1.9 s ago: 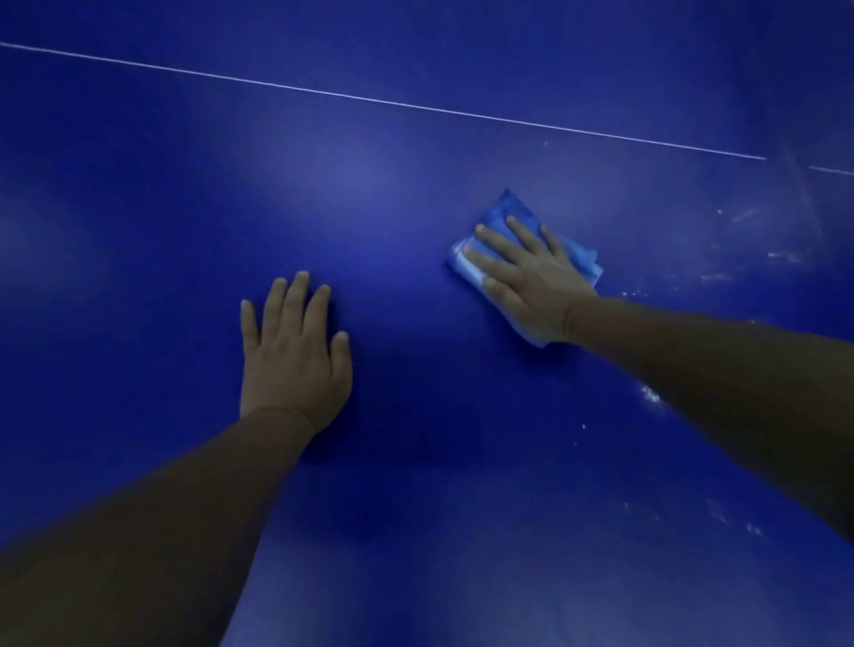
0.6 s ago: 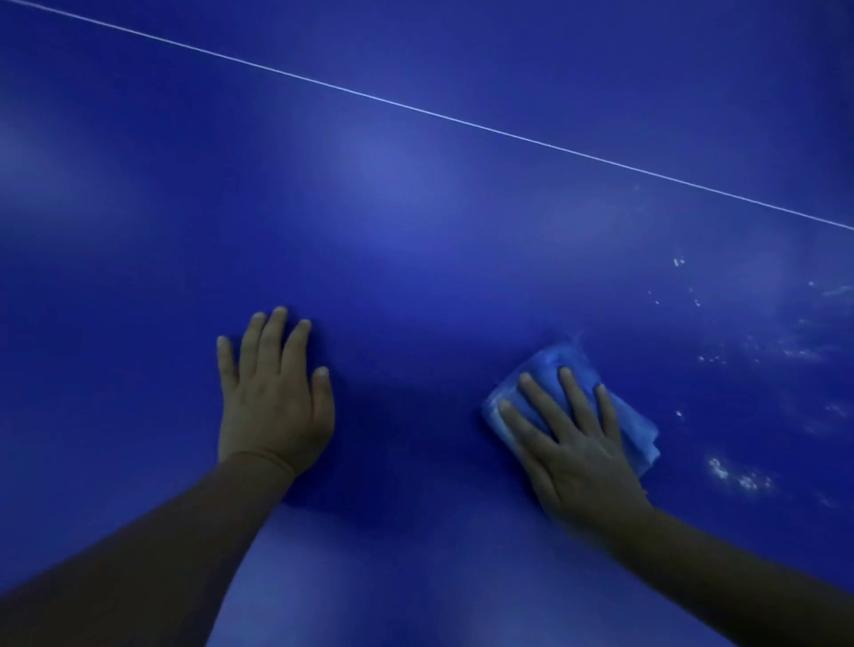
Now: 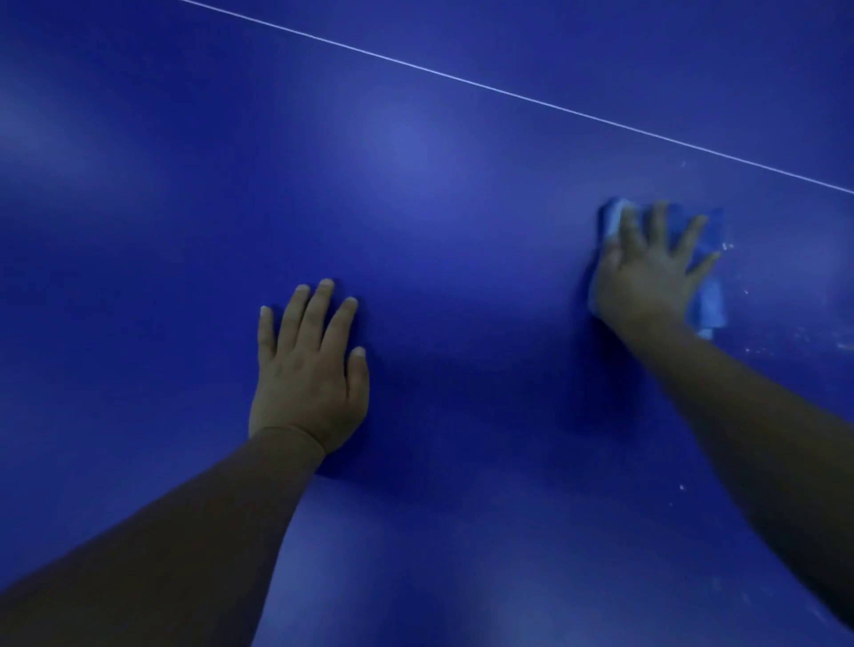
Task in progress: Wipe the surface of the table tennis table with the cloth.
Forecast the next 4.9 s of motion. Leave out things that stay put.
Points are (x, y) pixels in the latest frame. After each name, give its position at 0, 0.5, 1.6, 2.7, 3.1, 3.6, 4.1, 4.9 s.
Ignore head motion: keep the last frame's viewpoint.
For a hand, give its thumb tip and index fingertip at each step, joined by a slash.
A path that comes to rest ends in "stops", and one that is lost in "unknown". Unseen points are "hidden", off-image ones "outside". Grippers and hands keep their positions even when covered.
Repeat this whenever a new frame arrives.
blue cleaning cloth: (659, 264) (619, 258) (617, 175) (757, 260) (706, 437) (667, 569) outside outside
left hand: (355, 346)/(342, 302) (417, 297)/(394, 248) (428, 289)/(410, 248) (436, 286)/(426, 248) (443, 290)/(431, 254) (444, 330)/(429, 276) outside/(448, 566) outside/(438, 581)
right hand: (616, 243)/(631, 214) (570, 244)/(579, 207) (576, 162)/(581, 130) (720, 256)/(700, 227) (663, 481)/(628, 438) (618, 610)/(583, 558) outside/(628, 604) outside

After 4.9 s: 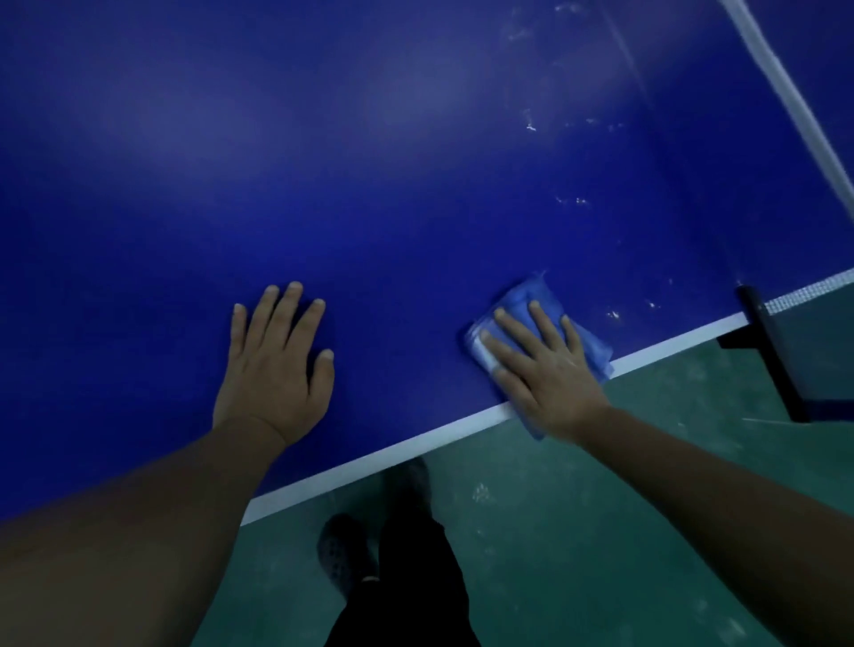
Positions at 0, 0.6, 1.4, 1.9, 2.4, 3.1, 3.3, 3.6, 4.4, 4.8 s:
blue cleaning cloth: (536, 351) (581, 351) (547, 326) (584, 259) (602, 320) (599, 285) (507, 333) (653, 303) (577, 247) (544, 163)
left hand: (323, 350)/(309, 305) (323, 348)/(311, 302) (323, 348)/(308, 308) (475, 342)/(446, 302) (480, 342)/(451, 309) (414, 406)/(383, 370) (410, 433)/(375, 397) (447, 399)/(420, 354) (455, 293)/(428, 265) (429, 112)/(407, 88)
right hand: (498, 365)/(482, 331) (546, 335)/(551, 303) (511, 318)/(510, 284) (551, 241)/(557, 212) (565, 326)/(558, 297) (568, 293)/(547, 263) (484, 361)/(451, 331) (616, 305)/(602, 275) (544, 258)/(523, 235) (515, 174)/(494, 158)

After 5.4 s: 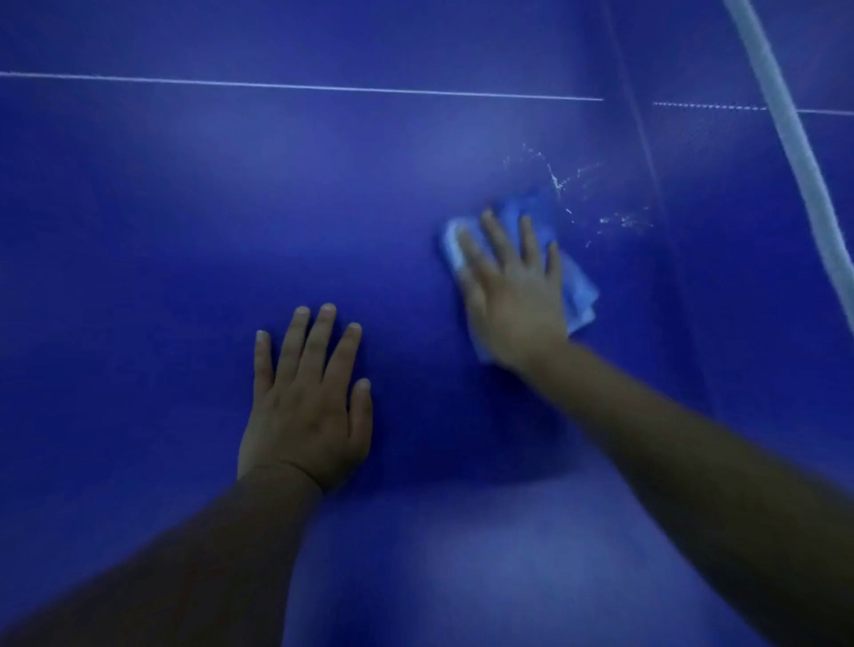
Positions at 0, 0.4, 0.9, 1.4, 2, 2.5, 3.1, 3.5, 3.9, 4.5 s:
blue cleaning cloth: (518, 275) (510, 198) (474, 125) (526, 164) (637, 430) outside outside outside outside outside
left hand: (363, 378)/(347, 328) (363, 382)/(347, 331) (367, 371)/(344, 334) (366, 383)/(346, 332) (382, 401)/(370, 355) (445, 595)/(445, 533) (453, 634)/(452, 558) (453, 634)/(452, 555) (455, 632)/(454, 553) (452, 626)/(456, 550)
right hand: (473, 267)/(470, 227) (468, 187)/(467, 153) (438, 114)/(438, 74) (501, 148)/(513, 104) (617, 390)/(649, 363) (673, 610)/(710, 588) outside outside outside outside

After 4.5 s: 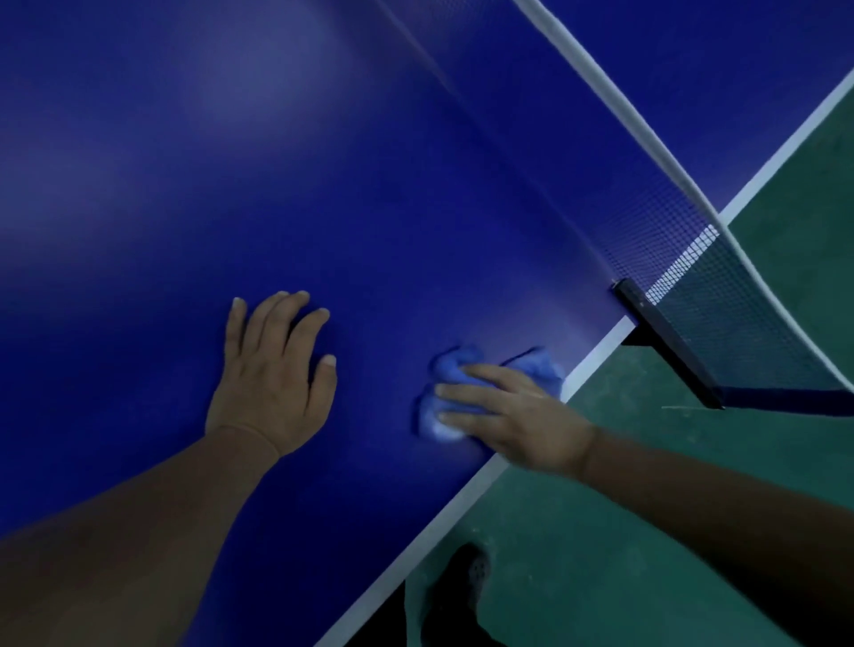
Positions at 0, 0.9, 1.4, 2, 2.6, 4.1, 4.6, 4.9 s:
blue cleaning cloth: (487, 395) (600, 336) (538, 317) (481, 178) (380, 5) outside (273, 65) (306, 180)
left hand: (325, 355)/(313, 317) (327, 353)/(311, 315) (324, 353)/(311, 315) (281, 319)/(260, 294) (145, 194)/(111, 189) (147, 196)/(127, 192) (145, 193)/(122, 186) (164, 244)/(141, 219)
right hand: (472, 413)/(443, 406) (607, 347)/(599, 306) (526, 317)/(513, 284) (467, 173)/(455, 131) outside outside (237, 63)/(211, 56) unknown

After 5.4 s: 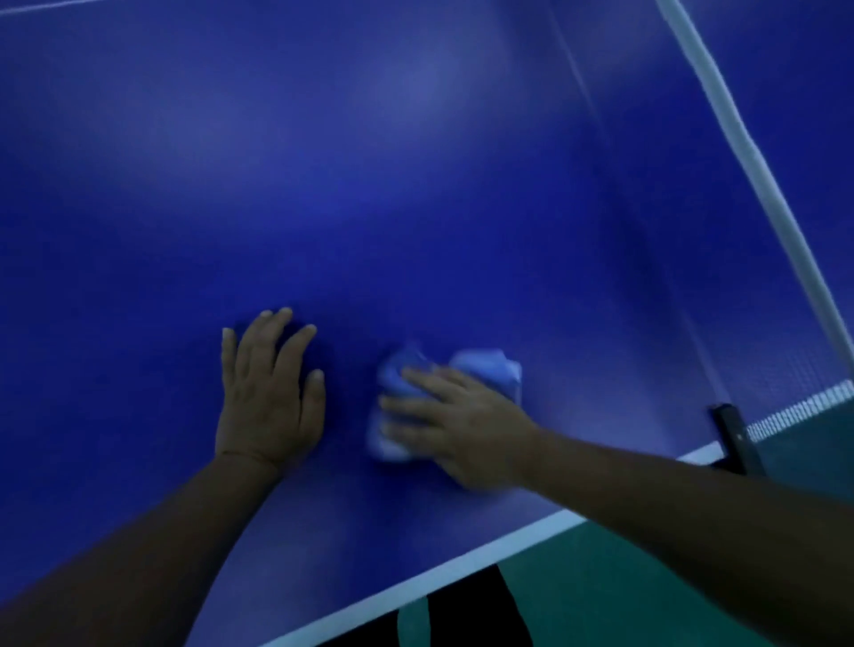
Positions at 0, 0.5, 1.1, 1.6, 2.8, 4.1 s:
blue cleaning cloth: (443, 400) (425, 399) (569, 463) (564, 283) (694, 533) (639, 394)
left hand: (317, 370)/(305, 335) (316, 371)/(312, 336) (318, 376)/(316, 338) (476, 438)/(480, 401) (492, 448)/(488, 407) (364, 617)/(337, 583)
right hand: (432, 439)/(394, 423) (395, 416)/(377, 379) (547, 454)/(543, 415) (546, 263)/(549, 237) (719, 503)/(702, 491) (618, 379)/(612, 360)

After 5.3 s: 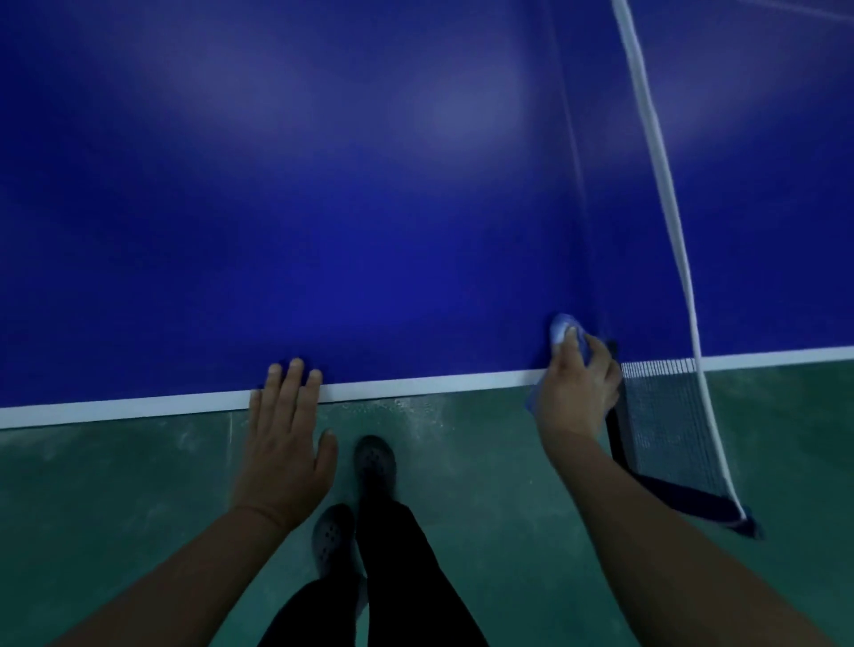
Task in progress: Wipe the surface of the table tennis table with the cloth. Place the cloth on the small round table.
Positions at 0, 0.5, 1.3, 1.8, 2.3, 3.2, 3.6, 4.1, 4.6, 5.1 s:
blue cleaning cloth: (563, 363) (546, 561) outside outside outside outside outside outside outside outside
left hand: (330, 430)/(312, 373) (373, 508)/(374, 457) outside outside outside outside outside outside outside outside
right hand: (557, 356)/(564, 338) (548, 532)/(553, 504) outside outside outside outside outside outside outside outside

